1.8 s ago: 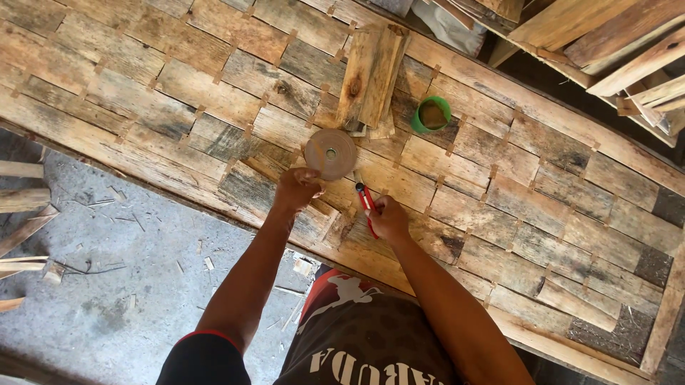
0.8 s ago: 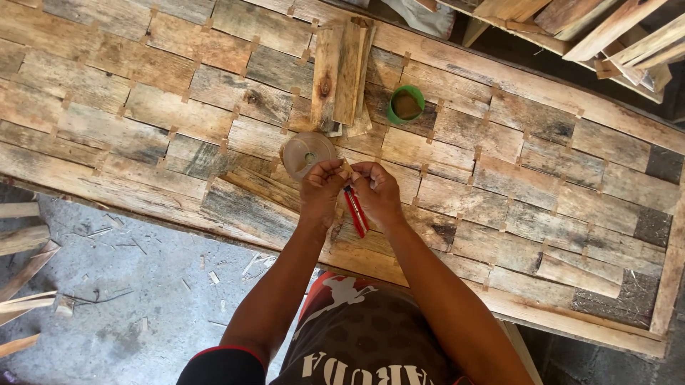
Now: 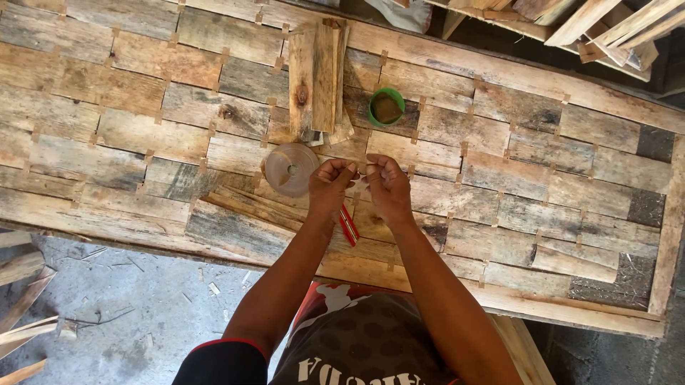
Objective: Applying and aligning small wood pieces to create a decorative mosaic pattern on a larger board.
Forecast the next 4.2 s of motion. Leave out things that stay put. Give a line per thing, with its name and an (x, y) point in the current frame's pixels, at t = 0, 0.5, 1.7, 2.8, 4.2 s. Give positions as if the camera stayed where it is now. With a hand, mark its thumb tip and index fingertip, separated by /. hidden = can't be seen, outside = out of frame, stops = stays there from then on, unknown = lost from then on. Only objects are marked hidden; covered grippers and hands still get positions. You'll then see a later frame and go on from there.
short strip of brown paper tape: (361, 169) (366, 150) (389, 121) (378, 116) (407, 176)
left hand: (353, 165)/(352, 165) (361, 143)/(364, 144) (383, 110)/(356, 114) (376, 118)/(360, 105) (403, 178)/(386, 165)
right hand: (373, 166)/(369, 158) (377, 148)/(375, 149) (394, 120)/(410, 113) (398, 123)/(407, 100) (421, 179)/(419, 181)

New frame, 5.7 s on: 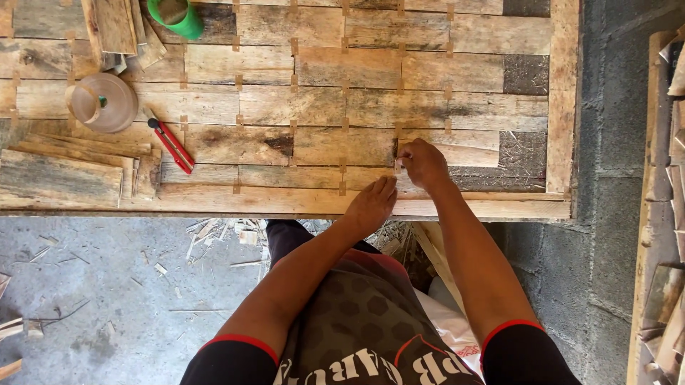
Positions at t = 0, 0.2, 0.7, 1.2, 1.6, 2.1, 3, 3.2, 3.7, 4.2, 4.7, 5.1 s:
red utility knife: (169, 142) (169, 142) (169, 142) (169, 142) (169, 142) (169, 142) (169, 142) (169, 142) (169, 142) (169, 142) (162, 151) (197, 106)
left hand: (386, 207)/(392, 187) (388, 206)/(395, 185) (393, 209)/(397, 180) (397, 213)/(398, 180) (398, 214)/(400, 181) (398, 219)/(397, 181) (390, 224)/(386, 189) (344, 244)/(337, 222) (259, 296)/(286, 294) (260, 322)/(268, 311) (242, 336)/(265, 328) (270, 345)/(290, 333)
right hand: (399, 160)/(402, 160) (398, 161)/(402, 160) (395, 163)/(401, 161) (393, 157)/(408, 154) (393, 154)/(412, 154) (395, 159)/(412, 153) (391, 178)/(404, 150) (388, 178)/(401, 152) (344, 160)/(354, 139) (204, 164)/(206, 151) (197, 161)/(206, 150) (202, 112)/(202, 112)

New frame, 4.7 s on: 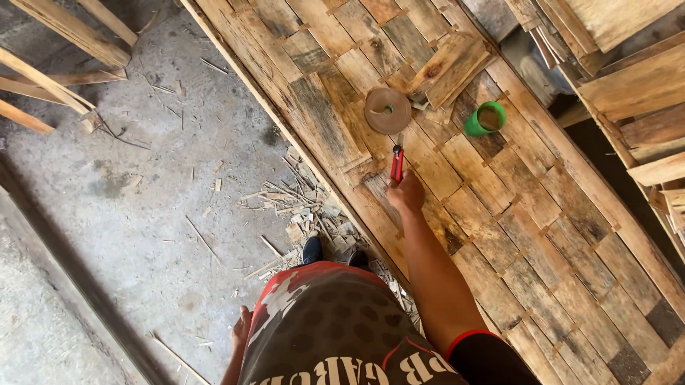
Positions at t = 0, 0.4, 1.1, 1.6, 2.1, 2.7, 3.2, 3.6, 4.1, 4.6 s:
red utility knife: (397, 161) (450, 168) (444, 159) (439, 163) (436, 171) (426, 178) (417, 174) (435, 190) (433, 225) (422, 227)
left hand: (244, 303)/(257, 314) (268, 339)/(282, 344) (253, 333)/(272, 329) (281, 345)/(296, 336) (269, 338)/(280, 329) (257, 353)/(262, 334) unknown
right hand: (390, 180)/(400, 180) (430, 163)/(430, 162) (429, 157)/(427, 158) (425, 162)/(425, 162) (416, 171)/(417, 171) (404, 177)/(407, 177) (405, 175)/(409, 176) (416, 192)/(421, 191) (415, 224)/(419, 224) (411, 228)/(416, 227)

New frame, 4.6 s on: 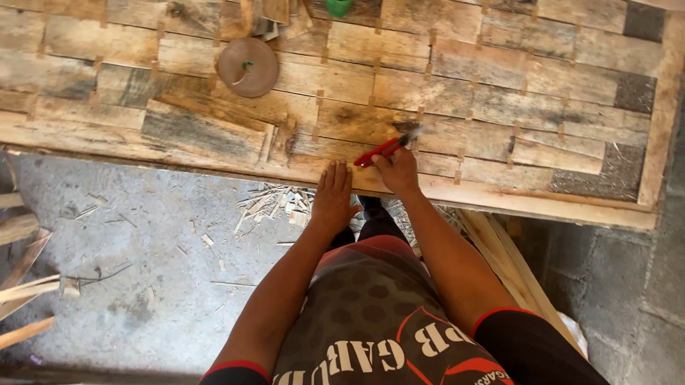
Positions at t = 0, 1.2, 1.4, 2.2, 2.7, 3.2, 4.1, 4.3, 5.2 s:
red utility knife: (385, 149) (403, 109) (396, 100) (394, 89) (397, 92) (392, 96) (396, 101) (393, 101) (402, 56)
right hand: (378, 156)/(381, 151) (386, 119)/(391, 116) (385, 107)/(391, 104) (381, 97)/(389, 94) (382, 103)/(389, 100) (380, 104)/(387, 102) (383, 110)/(387, 108) (380, 113)/(384, 111) (389, 64)/(398, 61)

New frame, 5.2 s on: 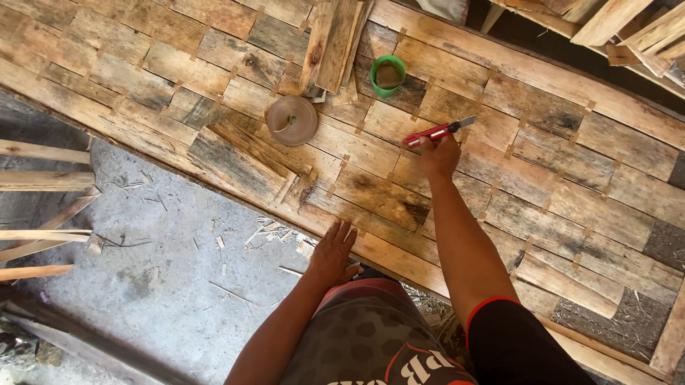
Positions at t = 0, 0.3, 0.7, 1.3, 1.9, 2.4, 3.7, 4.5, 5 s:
red utility knife: (438, 133) (436, 136) (433, 142) (433, 148) (434, 147) (437, 147) (440, 137) (426, 147) (457, 108)
left hand: (361, 270)/(353, 229) (366, 270)/(353, 228) (373, 265)/(356, 228) (384, 178)/(385, 155) (388, 164)/(390, 137) stops
right hand: (423, 136)/(433, 136) (419, 141)/(429, 144) (417, 145)/(427, 147) (417, 150)/(427, 150) (418, 150)/(424, 149) (419, 152)/(425, 150) (424, 141)/(429, 140) (414, 152)/(419, 150) (437, 111)/(446, 108)

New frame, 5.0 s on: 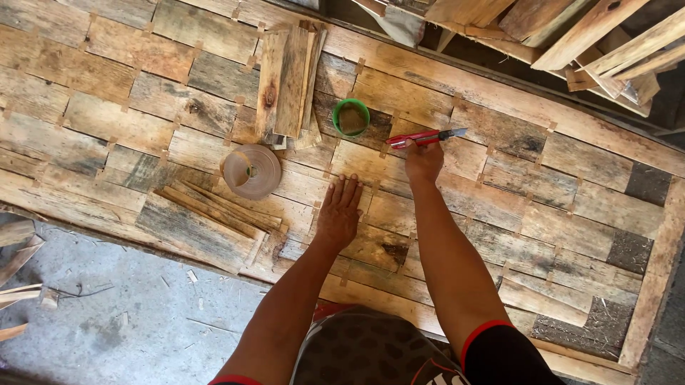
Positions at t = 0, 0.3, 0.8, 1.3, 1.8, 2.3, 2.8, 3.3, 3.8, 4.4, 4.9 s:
red utility knife: (426, 137) (424, 137) (418, 135) (418, 133) (413, 134) (416, 139) (414, 141) (430, 104) (427, 99) (427, 107) (417, 111)
right hand: (405, 141)/(414, 136) (406, 140)/(415, 136) (404, 140)/(413, 137) (402, 141)/(411, 137) (401, 140)/(409, 138) (398, 148)/(406, 146) (395, 152)/(403, 148) (414, 109)/(424, 108) (410, 103)/(419, 103) (407, 112)/(416, 110) (406, 118)/(415, 115)

